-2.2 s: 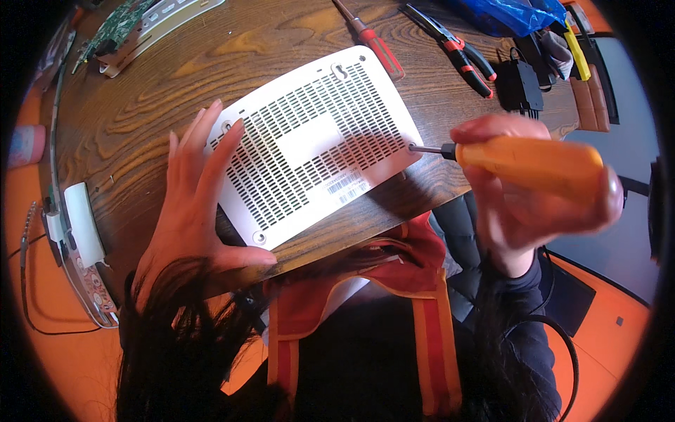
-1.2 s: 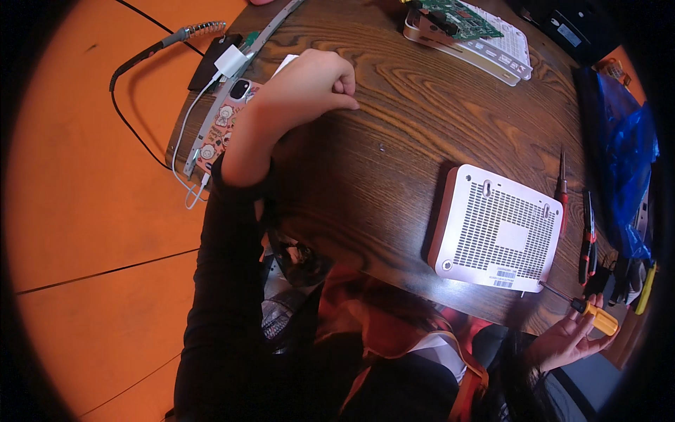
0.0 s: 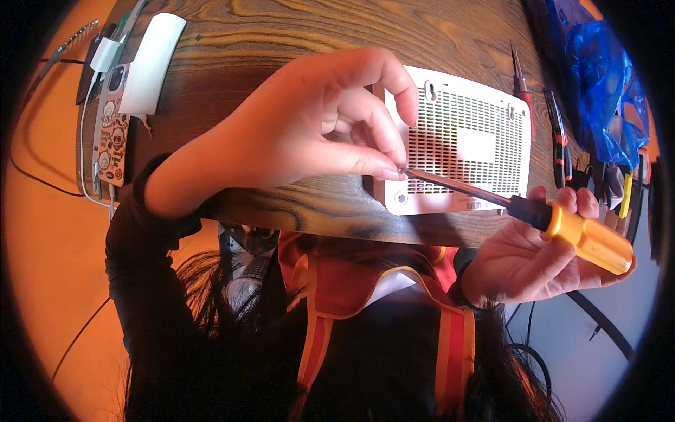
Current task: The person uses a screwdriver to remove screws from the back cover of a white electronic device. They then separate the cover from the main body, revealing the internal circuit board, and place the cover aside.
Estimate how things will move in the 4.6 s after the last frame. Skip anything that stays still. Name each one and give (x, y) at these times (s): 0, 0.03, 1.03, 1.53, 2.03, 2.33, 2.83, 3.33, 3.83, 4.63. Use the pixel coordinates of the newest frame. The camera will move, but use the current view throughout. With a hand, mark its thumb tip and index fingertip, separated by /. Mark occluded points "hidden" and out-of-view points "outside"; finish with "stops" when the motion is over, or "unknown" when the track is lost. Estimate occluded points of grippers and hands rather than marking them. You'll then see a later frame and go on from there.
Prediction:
yellow-handled screwdriver: (554, 220) (552, 220) (537, 205) (535, 235) (519, 221) (525, 209) (520, 226) (519, 230) (518, 244) (519, 227)
small metal screw: (402, 170) (402, 169) (396, 144) (402, 197) (396, 198) (393, 200) (391, 199) (392, 199) stops
left hand: (370, 175)/(399, 120) (369, 176)/(399, 120) (382, 170)/(400, 129) (387, 197)/(445, 67) (385, 183)/(449, 80) (378, 178)/(448, 71) (384, 201)/(452, 61) (380, 182)/(447, 60) (379, 177)/(447, 69) (375, 187)/(439, 67)
right hand: (572, 262)/(626, 245) (572, 260)/(626, 245) (547, 232)/(622, 248) (548, 250)/(627, 246) (560, 248)/(634, 226) (571, 247)/(642, 217) (569, 264)/(638, 226) (553, 275)/(627, 234) (543, 273)/(615, 220) (537, 273)/(604, 211)

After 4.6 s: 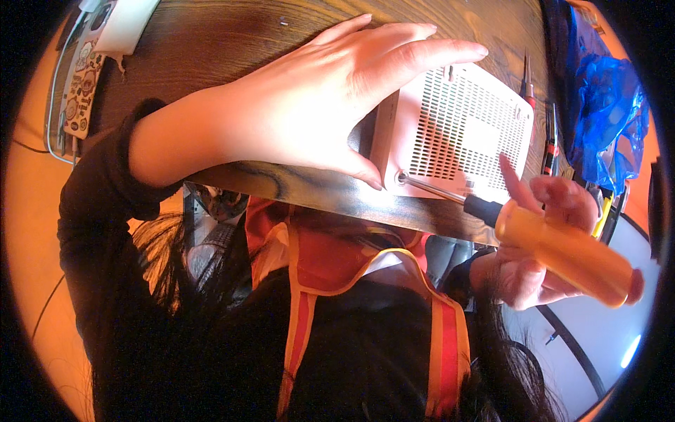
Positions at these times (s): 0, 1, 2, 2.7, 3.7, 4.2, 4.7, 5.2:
yellow-handled screwdriver: (519, 227) (521, 217) (548, 232) (527, 238) (502, 246) (562, 96) (552, 64) (597, 167)
left hand: (368, 161)/(471, 49) (386, 169)/(501, 44) (378, 172)/(483, 37) (380, 169)/(489, 40) (365, 166)/(462, 48) (367, 173)/(443, 21) (375, 176)/(449, 27) (402, 89)/(438, 4)
right hand: (535, 276)/(600, 228) (507, 289)/(579, 232) (566, 277)/(631, 281) (573, 244)/(636, 235) (521, 244)/(587, 237) unknown

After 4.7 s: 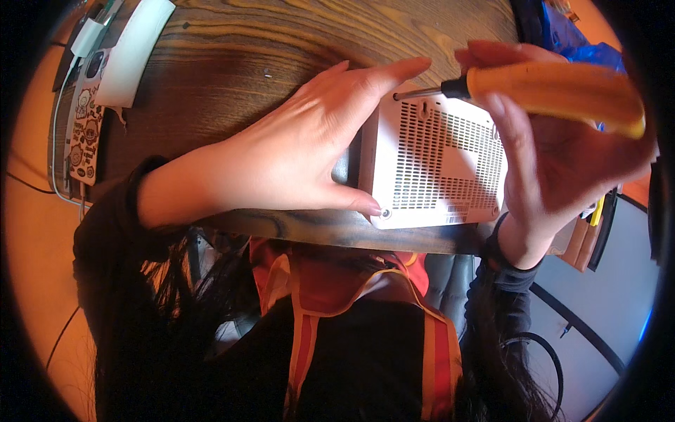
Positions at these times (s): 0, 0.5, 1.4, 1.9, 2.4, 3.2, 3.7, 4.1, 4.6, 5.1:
white vented electronic device: (443, 161) (440, 166) (440, 166) (440, 166) (431, 145) (421, 152) (412, 160) (407, 164) (422, 158) (416, 157)
yellow-handled screwdriver: (506, 87) (584, 175) (562, 246) (550, 261) (558, 259) (563, 247) (578, 156) (590, 146) (614, 185) (527, 79)
left hand: (361, 206)/(414, 62) (377, 126)/(401, 40) (203, 239)/(206, 208) (211, 250)/(194, 230) (419, 240)/(443, 198) (439, 244)/(443, 200) (436, 257)/(446, 212) (431, 264)/(440, 219) (440, 254)/(451, 213) (444, 256)/(452, 214)

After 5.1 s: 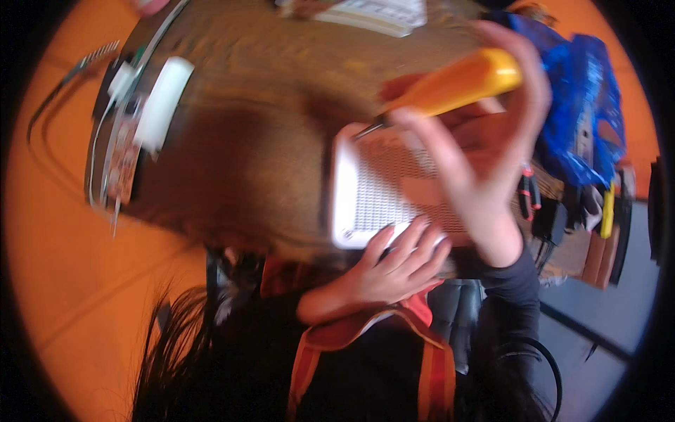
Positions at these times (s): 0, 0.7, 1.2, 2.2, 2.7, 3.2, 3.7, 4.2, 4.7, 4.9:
white vented electronic device: (399, 190) (343, 200) (485, 161) (592, 111) stops
yellow-handled screwdriver: (427, 97) (440, 99) (431, 111) (407, 143) (407, 143) (407, 143) (387, 131) (482, 88) (490, 88) (490, 88)
green circuit board: outside outside outside outside outside outside outside outside (368, 67) (374, 72)
white perforated cover: outside outside outside outside outside outside outside outside (428, 93) (430, 100)
white plastic casing tray: (371, 18) (371, 18) (371, 18) (371, 18) (371, 18) (371, 18) (371, 18) (365, 21) (416, 140) (418, 150)
left hand: (436, 282)/(440, 240) (350, 267)/(353, 253) (389, 240)/(415, 253) unknown
right hand: (399, 124)/(485, 29) (442, 112)/(444, 94) (536, 216)/(538, 172) unknown

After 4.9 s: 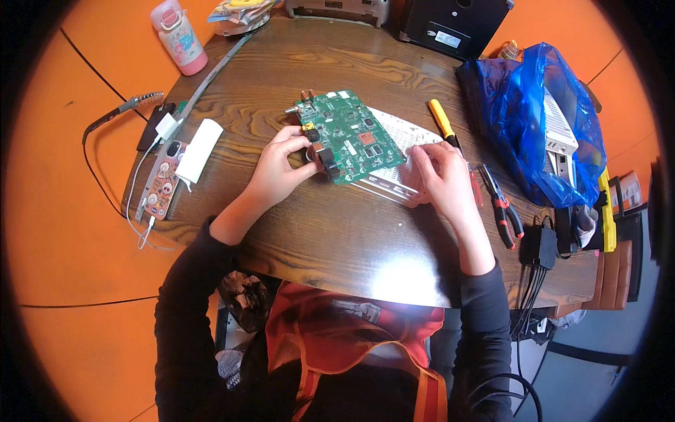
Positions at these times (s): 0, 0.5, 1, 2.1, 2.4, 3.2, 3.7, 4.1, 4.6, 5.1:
green circuit board: (349, 135) (368, 128) (445, 244) (371, 234) stops
white perforated cover: (399, 153) (393, 182) (354, 94) (294, 97) stops
white plastic casing tray: (385, 192) (390, 196) (360, 146) stops
bunch of small screws: hidden hidden (351, 158) (351, 158) (351, 158) (367, 155) (378, 153) (405, 147) (435, 140) (461, 135)
left hand: (319, 165)/(317, 149) (324, 165)/(318, 151) (281, 126)/(286, 120) (265, 121)/(256, 111) (317, 145)/(324, 127) (350, 167)/(344, 164) (361, 158)/(365, 149) (364, 154)/(387, 130) (352, 141)/(372, 123) (331, 123)/(340, 111)
right hand: (411, 153)/(415, 156) (429, 133)/(419, 141) (507, 220)/(499, 223) (379, 161)/(378, 154) (367, 160)/(367, 158) (371, 174)/(368, 165) (384, 138)/(368, 140) (415, 120)/(404, 121) (463, 134)/(458, 127) (487, 146)/(487, 137)

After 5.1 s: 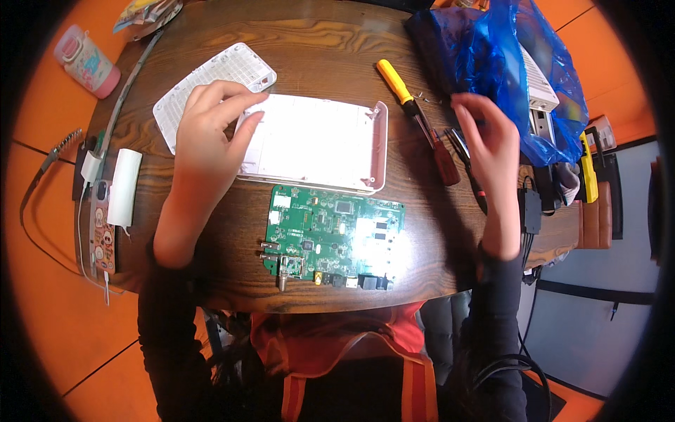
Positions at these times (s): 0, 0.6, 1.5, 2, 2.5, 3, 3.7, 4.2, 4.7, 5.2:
green circuit board: (333, 238) (345, 244) (363, 267) (362, 271) (371, 272) (372, 128) (319, 161) (316, 163) (314, 162) (326, 146)
left hand: (256, 116)/(265, 99) (298, 197)/(304, 186) (257, 127)/(262, 118) (251, 123)/(259, 111) (235, 114)/(238, 106) (242, 136)/(244, 144) (246, 142)/(252, 142) (246, 142)/(251, 141) (246, 143)/(250, 138) (232, 119)/(233, 113)
right hand: (456, 110)/(455, 98) (385, 313)/(375, 284) (386, 329)/(373, 311) (426, 316)/(430, 283) (422, 314)/(419, 295) (436, 188)/(436, 166) (392, 208)/(385, 186) (382, 219)/(378, 192) (380, 219)/(380, 195) (389, 193)/(398, 171)

